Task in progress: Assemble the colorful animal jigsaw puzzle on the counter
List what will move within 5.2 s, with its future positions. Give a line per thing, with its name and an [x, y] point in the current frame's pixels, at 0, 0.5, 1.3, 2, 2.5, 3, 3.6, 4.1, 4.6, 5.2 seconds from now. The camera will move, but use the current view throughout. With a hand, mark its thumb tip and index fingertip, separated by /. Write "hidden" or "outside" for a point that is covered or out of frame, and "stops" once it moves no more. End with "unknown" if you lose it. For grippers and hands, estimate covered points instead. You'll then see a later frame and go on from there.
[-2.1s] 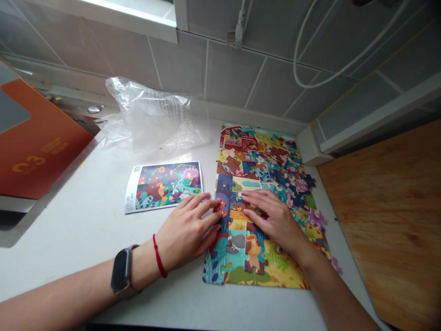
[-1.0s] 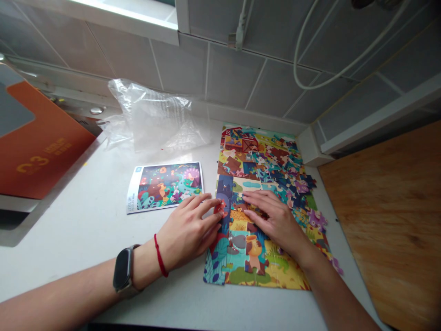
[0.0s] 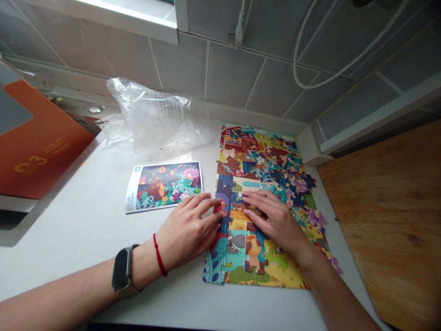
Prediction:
right hand: [247, 209]/[238, 199] [246, 209]/[238, 200] [247, 209]/[241, 193] [247, 209]/[241, 194] [247, 209]/[242, 203] [252, 213]/[246, 204] [253, 218]/[247, 209] [249, 222]/[243, 211] [260, 214]/[250, 204] [258, 214]/[250, 204]

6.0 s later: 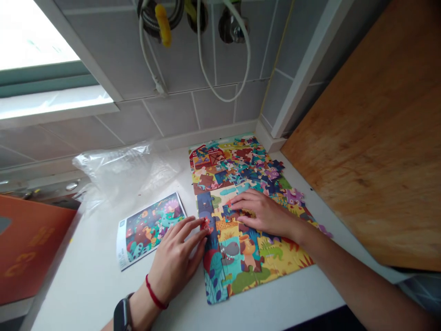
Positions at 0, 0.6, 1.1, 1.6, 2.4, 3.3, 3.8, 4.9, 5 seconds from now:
brown jigsaw piece: [206, 180] [206, 181] [210, 171] [221, 191] [219, 195] [218, 194] [218, 195] [220, 201] [221, 202]
right hand: [236, 217]/[228, 213] [211, 189]/[205, 180] [205, 180]/[202, 168] [213, 188]/[215, 183] [219, 192]/[215, 184] [220, 200]/[212, 190] [218, 200]/[211, 190] [221, 206]/[213, 198] [221, 208]/[214, 199]

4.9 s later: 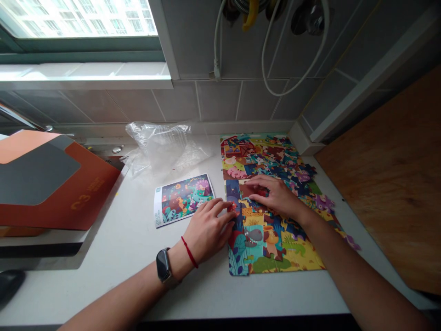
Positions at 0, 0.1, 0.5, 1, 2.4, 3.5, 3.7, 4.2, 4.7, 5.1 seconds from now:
brown jigsaw piece: [247, 190] [248, 191] [249, 196] [251, 208] [251, 217] stops
orange animal jigsaw piece: [272, 242] [272, 242] [272, 242] [277, 255] [281, 269] [285, 279] stops
left hand: [232, 221]/[237, 215] [232, 221]/[237, 215] [232, 221]/[237, 215] [232, 220]/[237, 215] [232, 225]/[239, 214] [238, 231]/[240, 229] stops
right hand: [250, 195]/[244, 186] [250, 197]/[244, 187] [251, 203]/[245, 192] [255, 218]/[244, 200] [258, 236]/[258, 215] [257, 225]/[250, 212] stops

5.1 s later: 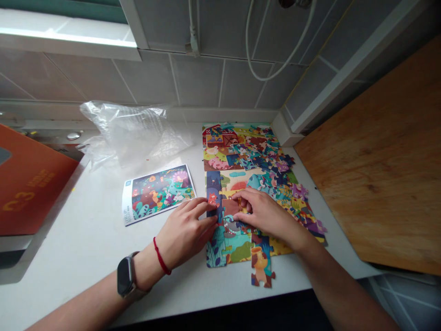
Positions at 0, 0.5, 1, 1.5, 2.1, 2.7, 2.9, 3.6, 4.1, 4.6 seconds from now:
brown jigsaw piece: [231, 206] [233, 207] [234, 200] [231, 193] [237, 189] [235, 197] [235, 199] [234, 204] [229, 193] [228, 192]
right hand: [236, 215]/[232, 202] [237, 215]/[234, 204] [239, 205]/[234, 197] [234, 200]/[228, 187] [235, 194]/[234, 175] [234, 194]/[232, 180] [235, 193]/[229, 185] [234, 198]/[237, 196] [229, 187]/[230, 185] [227, 196]/[224, 181]

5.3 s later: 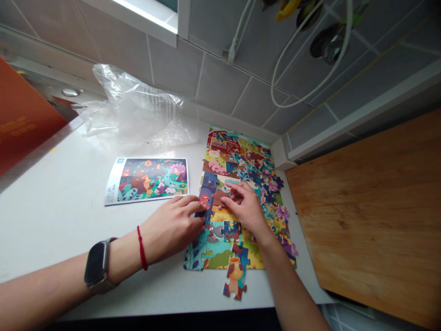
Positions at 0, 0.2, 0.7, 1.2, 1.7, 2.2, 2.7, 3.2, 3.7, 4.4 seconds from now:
brown jigsaw piece: [220, 199] [221, 199] [221, 198] [229, 197] [228, 205] [228, 208] [227, 209] [226, 208] [228, 200] hidden
right hand: [223, 197]/[222, 184] [225, 195]/[223, 187] [225, 191]/[224, 189] [231, 187]/[230, 185] [228, 191]/[228, 189] [227, 192]/[226, 190] [227, 193]/[226, 191] [226, 194]/[226, 191] [233, 190]/[233, 188] [227, 234]/[223, 217]

